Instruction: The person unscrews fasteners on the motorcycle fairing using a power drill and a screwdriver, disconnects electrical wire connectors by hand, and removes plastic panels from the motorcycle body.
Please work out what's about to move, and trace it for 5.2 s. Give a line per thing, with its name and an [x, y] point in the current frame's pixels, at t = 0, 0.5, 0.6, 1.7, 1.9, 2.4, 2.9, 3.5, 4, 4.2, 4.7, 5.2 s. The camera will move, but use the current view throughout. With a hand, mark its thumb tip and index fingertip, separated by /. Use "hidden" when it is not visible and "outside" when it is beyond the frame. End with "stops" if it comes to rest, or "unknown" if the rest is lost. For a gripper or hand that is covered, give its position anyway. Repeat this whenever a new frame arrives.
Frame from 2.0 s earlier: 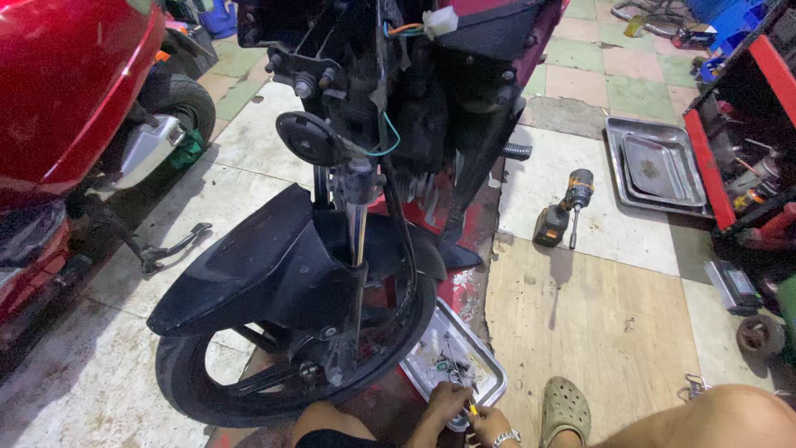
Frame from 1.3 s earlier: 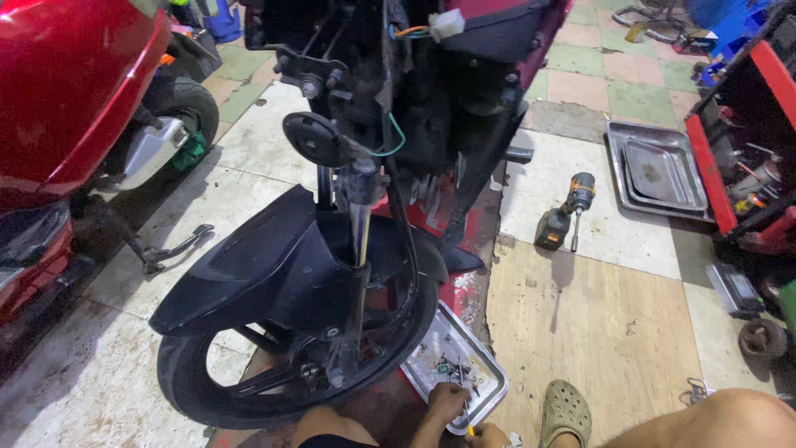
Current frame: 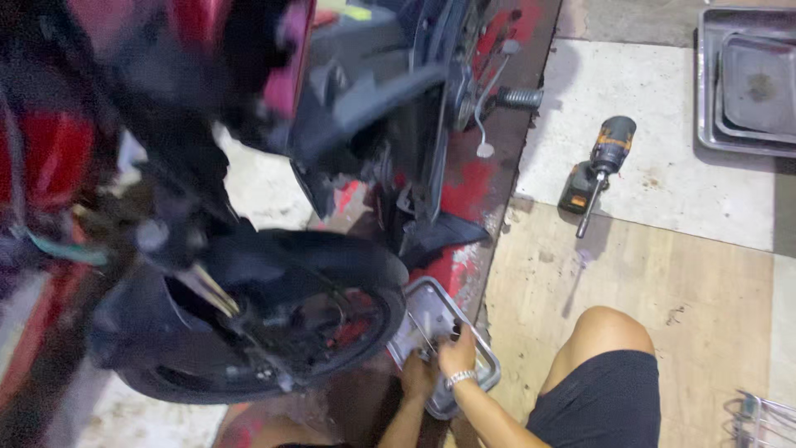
red and black cordless drill: hidden hidden hidden outside outside hidden hidden outside outside outside [258, 409] [210, 292]
left hand: [440, 352]/[427, 348] [428, 371]/[422, 363] [433, 357]/[433, 351] [510, 204]/[508, 218] [453, 294]/[448, 301] outside outside outside outside outside outside [168, 336]/[212, 239]
right hand: [441, 335]/[454, 322] [458, 281]/[468, 270] [465, 278]/[471, 267] outside outside unknown

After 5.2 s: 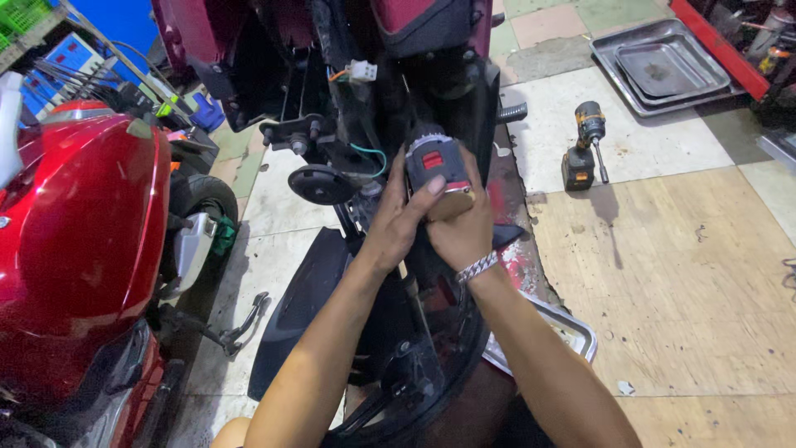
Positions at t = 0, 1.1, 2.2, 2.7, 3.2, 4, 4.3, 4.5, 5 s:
red and black cordless drill: [437, 172] [449, 183] [450, 188] [479, 258] [485, 222] [485, 233] [488, 222] [500, 220] [509, 227]
left hand: [437, 185]/[422, 138] [427, 209]/[432, 148] [432, 61]/[441, 65] [436, 87]/[446, 89] [467, 95]/[492, 101] [469, 78]/[483, 72] [476, 73]/[482, 75] [475, 71]/[480, 73] [481, 69]/[480, 79]
right hand: [428, 200]/[450, 143] [433, 205]/[469, 147] [423, 216]/[469, 153] [447, 266]/[499, 205] [457, 242]/[513, 179] [452, 245]/[514, 180] [459, 243]/[516, 177] [460, 242]/[511, 183] [455, 225]/[456, 212]

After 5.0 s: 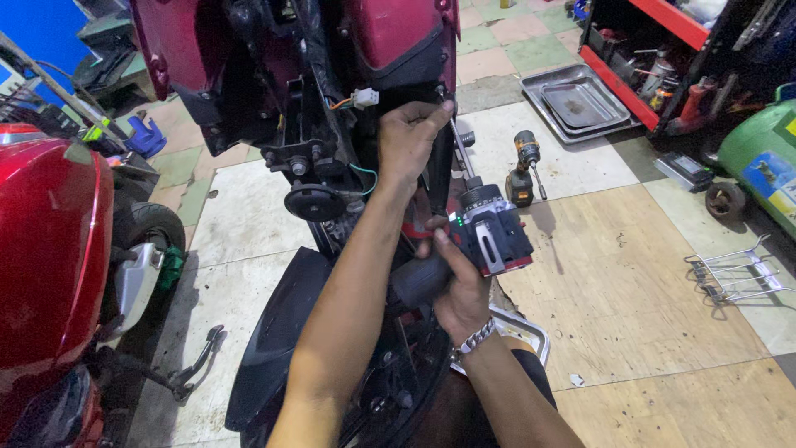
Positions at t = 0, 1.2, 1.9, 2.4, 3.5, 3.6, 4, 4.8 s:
red and black cordless drill: [483, 236] [481, 238] [320, 348] [234, 267] [235, 268] [216, 267] [233, 263] [223, 282]
left hand: [449, 105]/[446, 112] [450, 90]/[433, 100] [221, 230]/[231, 241] [220, 165]/[233, 154] [215, 166]/[226, 157] [216, 165]/[227, 157] [213, 159]/[227, 165] [226, 145]/[204, 136]
right hand: [437, 237]/[436, 226] [450, 256]/[488, 206] [290, 356]/[291, 331] [193, 278]/[206, 268] [196, 267]/[212, 260] [179, 262]/[189, 255] [197, 258]/[208, 259] [186, 279]/[197, 269]

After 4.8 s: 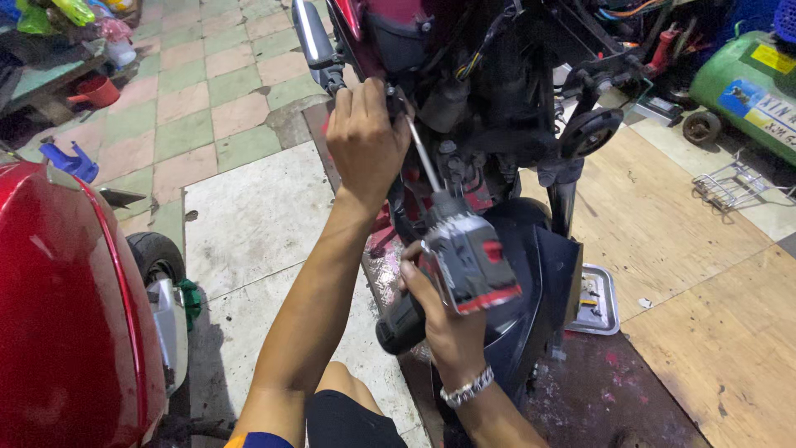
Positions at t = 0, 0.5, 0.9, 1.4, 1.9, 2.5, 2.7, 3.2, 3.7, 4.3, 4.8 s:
red and black cordless drill: [463, 259] [470, 202] [460, 203] [463, 204] [460, 212] [464, 204] [474, 202] [482, 225] outside [681, 378] [791, 343]
left hand: [401, 102]/[382, 91] [408, 125]/[425, 135] [425, 109]/[433, 107] [431, 109]/[439, 107] [430, 118]/[434, 117] [415, 94]/[410, 110] [415, 79]/[422, 93] [412, 83]/[424, 95] [642, 315]/[654, 324] [524, 323]/[525, 330] [696, 417]/[668, 430]
right hand: [407, 267]/[412, 254] [415, 218]/[424, 208] [406, 215]/[414, 211] [410, 215]/[420, 209] [440, 199]/[416, 192] [424, 205]/[420, 206] [430, 212]/[424, 200] [439, 238]/[439, 219] outside/[709, 435] [679, 405]/[700, 372] outside/[784, 426]

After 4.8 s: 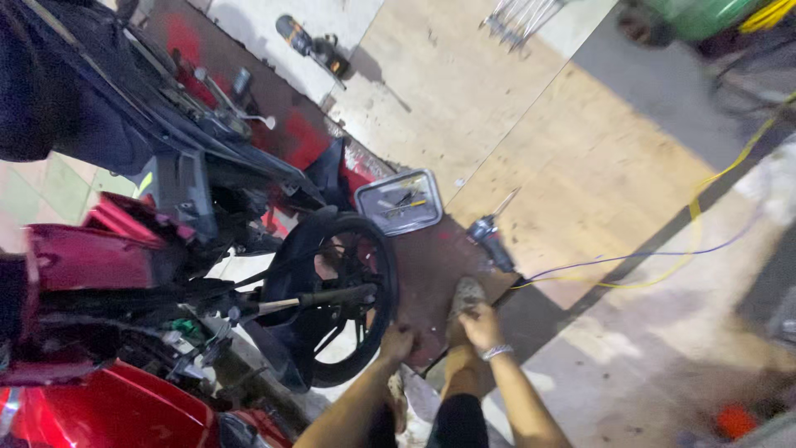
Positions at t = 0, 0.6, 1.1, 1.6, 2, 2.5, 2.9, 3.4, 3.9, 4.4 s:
red plastic inner fairing panel: hidden [131, 250] [131, 250] [123, 248] [139, 251] [91, 249] [147, 248] [110, 242] [154, 238] [178, 235]
left hand: [410, 328]/[407, 331] [399, 148]/[402, 149] [181, 167]/[193, 179] [129, 257]/[163, 280] [170, 254]/[178, 272] [111, 271]/[134, 284] [94, 269]/[99, 294] [91, 260]/[90, 284] [176, 241]/[197, 238] [206, 227]/[208, 217]
right hand: [463, 311]/[468, 298] [422, 136]/[421, 115] [198, 30]/[199, 35] [112, 66]/[124, 81] [86, 125]/[106, 136] [53, 282]/[51, 285] [169, 306]/[173, 309] [101, 276]/[112, 282] [193, 158]/[205, 173] [234, 162]/[230, 192]

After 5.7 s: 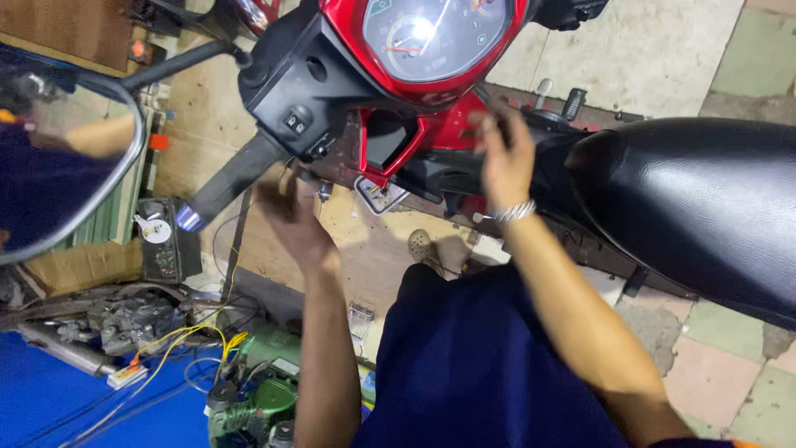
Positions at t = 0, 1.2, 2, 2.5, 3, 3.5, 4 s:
red plastic inner fairing panel: [425, 132] [425, 132] [433, 128] [440, 144] [446, 137] [421, 136] [416, 145]
left hand: [307, 187]/[277, 180] [399, 255]/[382, 236] [442, 128]/[423, 119] [445, 137]/[437, 136] [456, 136]/[453, 143] [442, 124]/[424, 118] [434, 130]/[415, 135]
right hand: [482, 123]/[483, 107] [500, 192]/[494, 184] [455, 86]/[445, 39] [455, 90]/[446, 61] [471, 86]/[459, 57] [469, 138]/[470, 105] [473, 125]/[467, 113]

